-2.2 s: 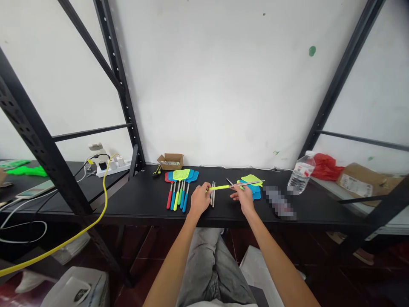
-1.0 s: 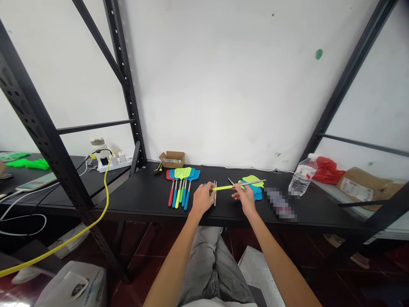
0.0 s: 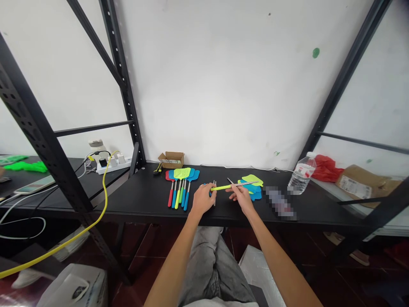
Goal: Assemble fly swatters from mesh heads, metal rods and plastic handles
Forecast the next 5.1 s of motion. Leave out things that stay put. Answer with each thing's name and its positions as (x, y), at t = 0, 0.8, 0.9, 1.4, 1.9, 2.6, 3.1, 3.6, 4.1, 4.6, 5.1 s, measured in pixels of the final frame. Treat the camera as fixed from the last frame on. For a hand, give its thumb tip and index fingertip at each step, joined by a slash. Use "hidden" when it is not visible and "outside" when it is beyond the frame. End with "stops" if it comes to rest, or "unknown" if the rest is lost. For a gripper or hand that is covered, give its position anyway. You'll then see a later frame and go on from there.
lime plastic handle: (221, 188) (219, 190) (217, 191) (215, 193) (215, 193) hidden hidden hidden hidden hidden hidden
metal rod: (243, 184) (236, 187) (235, 187) (228, 187) (228, 188) (224, 183) stops
lime mesh swatter head: (253, 179) (253, 179) (253, 179) (253, 179) (253, 179) (251, 176) (247, 174) (254, 159) (242, 167) (244, 168) (241, 164)
right hand: (233, 184)/(228, 188) (231, 185)/(226, 186) (227, 188)/(222, 189) (234, 184)/(232, 185) (233, 185)/(234, 191) (245, 176)/(250, 172) (250, 180)/(253, 181) (249, 169)/(247, 168) (238, 175)/(237, 174) (236, 174)/(236, 174) (234, 172)/(234, 171)

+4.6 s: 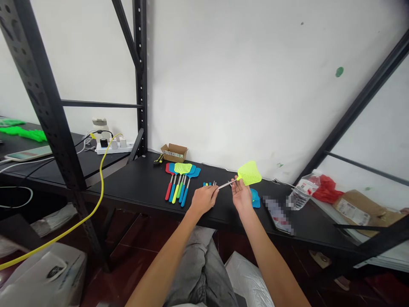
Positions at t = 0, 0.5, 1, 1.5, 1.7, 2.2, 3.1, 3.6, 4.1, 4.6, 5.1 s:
metal rod: (226, 183) (226, 182) (223, 180) (222, 180) (222, 181) (204, 175) (193, 178) (187, 180) stops
lime mesh swatter head: (249, 173) (248, 169) (241, 163) (241, 164) (242, 167) (213, 159) (190, 168) stops
blue plastic handle: (204, 184) (204, 184) (204, 184) (204, 184) (204, 184) (204, 184) (204, 184) (204, 184) (208, 184) (214, 183) (216, 187)
metal rod: hidden hidden hidden hidden hidden (213, 193) (213, 193) (213, 193) (219, 188) (238, 188) (240, 186)
left hand: (218, 190)/(219, 188) (217, 190)/(219, 189) (216, 189)/(217, 187) (215, 188)/(217, 185) (215, 189)/(217, 185) (203, 182)/(202, 182) (191, 184)/(190, 180) (206, 190)/(202, 191) (207, 189)/(204, 188) (209, 188)/(209, 185) (209, 190)/(211, 188)
right hand: (240, 178)/(240, 178) (238, 176)/(239, 175) (233, 172)/(234, 172) (231, 173)/(233, 172) (232, 174)/(234, 173) (225, 190)/(223, 191) (219, 192)/(218, 195) (214, 194)/(218, 196) (217, 190)/(220, 198) (239, 181)/(233, 188) (239, 182)/(234, 186)

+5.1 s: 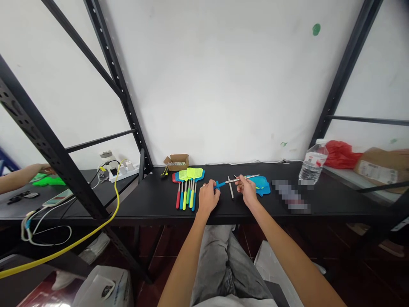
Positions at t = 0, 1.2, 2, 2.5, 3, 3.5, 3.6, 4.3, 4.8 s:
blue plastic handle: (220, 185) (218, 188) (218, 190) (212, 190) stops
metal rod: (242, 178) (232, 182) (230, 183) (227, 178) stops
blue mesh swatter head: (258, 182) (258, 182) (258, 182) (258, 182) (258, 182) (246, 177) (246, 175) (255, 167) (247, 160)
left hand: (215, 190)/(216, 187) (222, 188)/(222, 186) (225, 188)/(223, 186) (220, 185)/(219, 184) stops
right hand: (240, 175)/(237, 179) (236, 177)/(232, 180) (230, 181)/(230, 188) (240, 174)/(237, 177) (246, 183)/(253, 177) (247, 183)/(250, 179) (249, 180)/(251, 178) (261, 169)/(262, 169) (247, 165)/(251, 166)

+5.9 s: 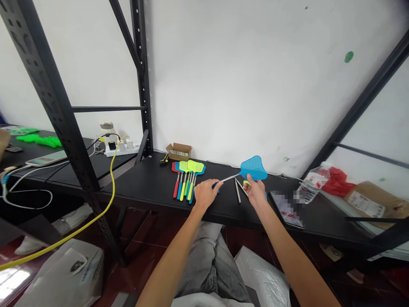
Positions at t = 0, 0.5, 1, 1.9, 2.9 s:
blue plastic handle: (213, 186) (213, 186) (214, 186) (218, 187) (209, 173)
metal rod: (230, 177) (230, 178) (229, 179) (231, 181) (216, 165)
blue mesh swatter head: (253, 168) (254, 169) (252, 170) (255, 172) (232, 152)
left hand: (221, 182)/(219, 182) (222, 183)/(219, 183) (223, 183)/(219, 182) (226, 187)/(223, 183) (211, 174)/(208, 173)
right hand: (247, 173)/(250, 177) (246, 175)/(250, 178) (245, 176)/(249, 178) (246, 179)/(247, 184) (247, 190)/(245, 193)

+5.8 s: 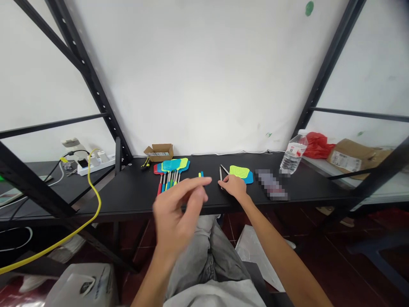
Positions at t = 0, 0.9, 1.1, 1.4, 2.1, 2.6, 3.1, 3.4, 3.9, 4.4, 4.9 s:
lime plastic handle: (200, 175) (200, 175) (195, 179) (194, 179) (196, 179) (199, 180) (197, 182) (198, 183) (197, 182) stops
left hand: (201, 187)/(206, 177) (202, 183)/(199, 176) (201, 182)/(197, 177) (198, 181)/(196, 176) (194, 179)/(197, 178) (197, 181)/(200, 178) (202, 183)/(203, 179) (203, 181)/(204, 180) (200, 177)/(203, 181) (197, 177)/(201, 181) (195, 177)/(200, 180)
right hand: (221, 182)/(224, 185) (222, 176)/(222, 181) (217, 174)/(217, 177) (216, 171)/(215, 174) (220, 171)/(217, 172) (220, 171)/(215, 173) (217, 171)/(213, 176) (218, 170)/(213, 178) (219, 170)/(214, 175) (232, 167)/(230, 167) (231, 173)/(234, 165)

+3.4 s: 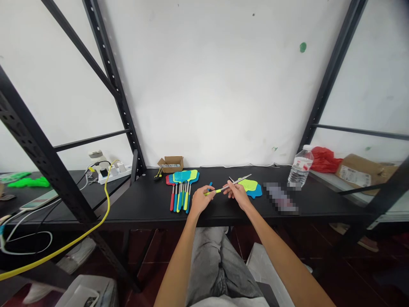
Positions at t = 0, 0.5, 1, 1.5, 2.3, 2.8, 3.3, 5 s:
metal rod: (235, 182) (232, 184) (228, 185) (227, 184) (226, 184) stops
lime plastic handle: (213, 192) (213, 191) (212, 191) (211, 190) (210, 190) (210, 190) (210, 190) (203, 193)
left hand: (214, 191)/(215, 191) (212, 187)/(214, 192) (208, 187)/(212, 191) stops
right hand: (228, 181)/(223, 189) (229, 181)/(224, 186) (242, 179)/(240, 179) (241, 184)/(243, 177) (238, 185)/(238, 178) (237, 184)/(239, 177) (236, 184)/(235, 180) unknown

